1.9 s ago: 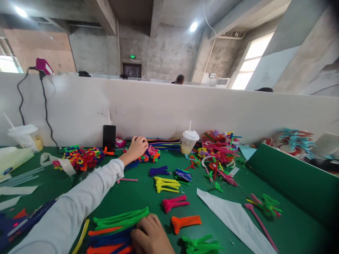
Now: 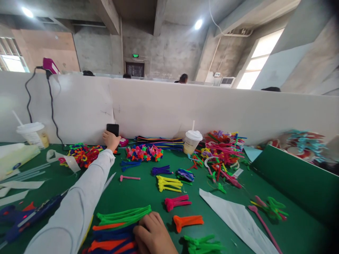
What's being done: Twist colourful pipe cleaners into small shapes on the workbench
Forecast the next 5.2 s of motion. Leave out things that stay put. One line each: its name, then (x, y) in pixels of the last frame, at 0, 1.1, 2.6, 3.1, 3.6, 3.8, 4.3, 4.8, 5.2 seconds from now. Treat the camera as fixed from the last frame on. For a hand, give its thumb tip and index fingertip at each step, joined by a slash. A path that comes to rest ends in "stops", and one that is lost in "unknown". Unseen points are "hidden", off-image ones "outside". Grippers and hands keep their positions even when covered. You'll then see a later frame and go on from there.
blue pipe cleaner: hidden hidden (107, 227) (112, 234) outside outside outside (109, 243) outside
left hand: (120, 137)/(107, 131) (110, 124)/(110, 121) (104, 226)/(101, 228) (109, 236)/(108, 240) (102, 250)/outside (104, 249)/(104, 252) (103, 245)/(107, 246) (109, 238)/(107, 248) (105, 243)/(108, 244)
right hand: (137, 230)/(135, 234) (141, 232)/(135, 238) (108, 236)/(106, 241) (114, 234)/(111, 253) (108, 252)/outside (105, 253)/outside outside (112, 247)/(113, 249) (108, 252)/(112, 249)

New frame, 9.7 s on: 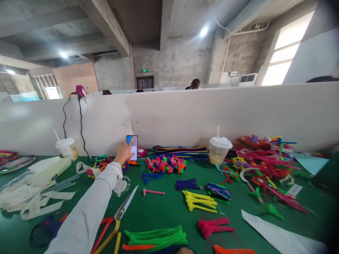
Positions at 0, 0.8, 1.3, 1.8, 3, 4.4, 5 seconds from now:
blue pipe cleaner: hidden hidden hidden hidden outside outside (143, 238)
left hand: (134, 152)/(133, 137) (157, 204)/(162, 194) outside outside outside outside/(148, 248) (126, 237)/(124, 220)

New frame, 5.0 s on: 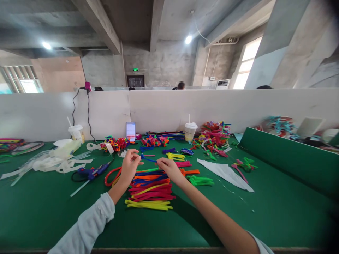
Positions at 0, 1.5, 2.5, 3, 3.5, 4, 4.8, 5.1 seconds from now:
orange pipe cleaner: hidden (151, 177) (150, 170) (149, 166) (150, 164) (149, 164) (148, 169) (148, 168)
left hand: (141, 156)/(138, 153) (146, 176)/(146, 176) (146, 169)/(146, 169) (142, 166)/(143, 168) (141, 165)/(143, 167) (141, 165)/(142, 166) (143, 169)/(144, 169) (147, 167)/(144, 167)
right hand: (158, 161)/(157, 166) (151, 168)/(149, 170) (154, 168)/(152, 171) (156, 166)/(156, 167) (160, 164)/(156, 164) (156, 165)/(154, 166) (152, 170)/(151, 175) (150, 169)/(149, 177)

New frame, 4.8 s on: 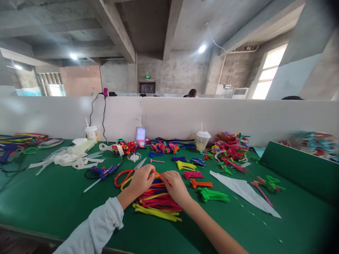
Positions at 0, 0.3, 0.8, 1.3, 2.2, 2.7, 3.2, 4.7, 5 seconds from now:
orange pipe cleaner: (158, 174) (158, 172) (159, 172) (160, 174) (162, 178) (163, 181) (158, 174) (160, 177) (161, 177)
left hand: (153, 173)/(154, 173) (158, 172)/(155, 172) (159, 174)/(156, 173) (160, 174)/(159, 178) (161, 173)/(160, 177) (161, 175)/(161, 177) (160, 173)/(159, 178) (158, 173)/(159, 174) (159, 171)/(159, 172)

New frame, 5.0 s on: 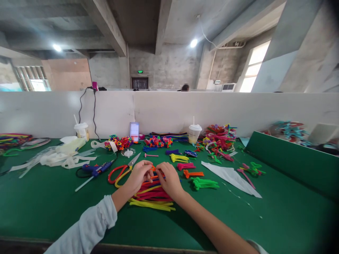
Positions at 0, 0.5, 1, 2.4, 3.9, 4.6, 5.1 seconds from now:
orange pipe cleaner: (154, 170) (158, 180) (156, 180) (156, 180) (154, 166) (156, 164) (189, 166)
left hand: (152, 165)/(152, 165) (154, 167)/(153, 165) (153, 167)/(152, 168) (153, 166)/(152, 163) (149, 164)/(150, 163) (147, 165)/(149, 163) (149, 172)/(153, 174)
right hand: (157, 170)/(155, 173) (156, 167)/(157, 172) (156, 166)/(158, 172) (157, 166)/(159, 171) (157, 166)/(158, 171) (163, 166)/(161, 168) (197, 166)/(195, 170)

